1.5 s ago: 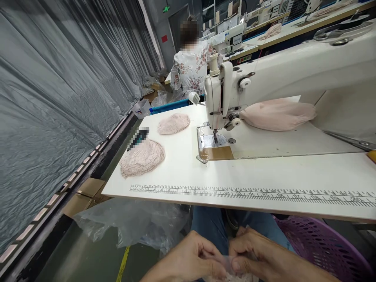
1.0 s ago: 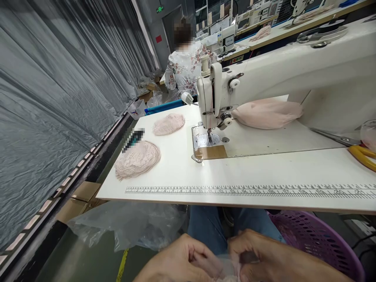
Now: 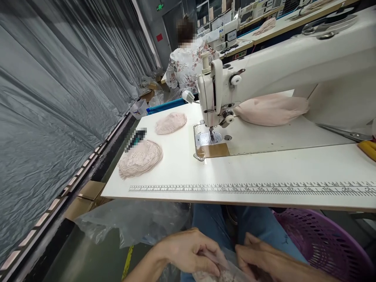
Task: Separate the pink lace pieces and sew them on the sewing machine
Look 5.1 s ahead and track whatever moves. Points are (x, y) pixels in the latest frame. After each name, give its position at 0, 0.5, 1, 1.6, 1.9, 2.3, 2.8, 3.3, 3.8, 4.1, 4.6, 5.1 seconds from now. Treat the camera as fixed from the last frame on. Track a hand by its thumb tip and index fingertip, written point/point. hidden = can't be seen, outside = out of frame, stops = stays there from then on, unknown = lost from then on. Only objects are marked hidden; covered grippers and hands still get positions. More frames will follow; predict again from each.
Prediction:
pink lace and mesh piece: (222, 270) (227, 262) (230, 262) (214, 257) (210, 253) (214, 257) (214, 260) (218, 264) (210, 262) (211, 273) (218, 270) (218, 261)
left hand: (228, 277)/(228, 271) (227, 274)/(226, 260) outside/(232, 271) (196, 270)/(205, 259) (190, 263)/(196, 250) (194, 267)/(199, 253) (191, 267)/(201, 253) (191, 272)/(198, 267) (197, 263)/(200, 259) (216, 280)/(216, 271) outside/(217, 271) outside/(212, 267)

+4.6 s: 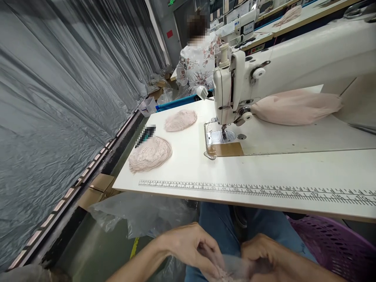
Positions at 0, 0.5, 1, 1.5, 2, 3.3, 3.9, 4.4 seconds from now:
pink lace and mesh piece: (228, 270) (229, 261) (232, 255) (235, 259) (229, 258) (230, 272) (231, 273) (229, 270)
left hand: outside/(227, 272) outside/(222, 267) (236, 271)/(229, 242) (231, 267)/(228, 262) (219, 255)/(218, 259) outside/(224, 274) outside/(222, 276) outside/(219, 276)

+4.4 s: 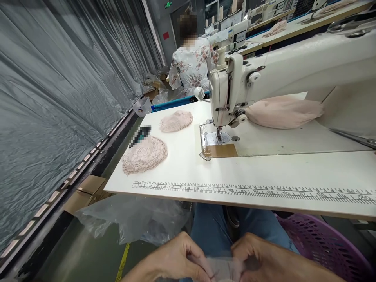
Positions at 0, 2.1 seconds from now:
pink lace and mesh piece: (224, 270) (234, 168)
left hand: outside/(214, 277) (220, 183)/(220, 185)
right hand: outside (246, 177)/(246, 185)

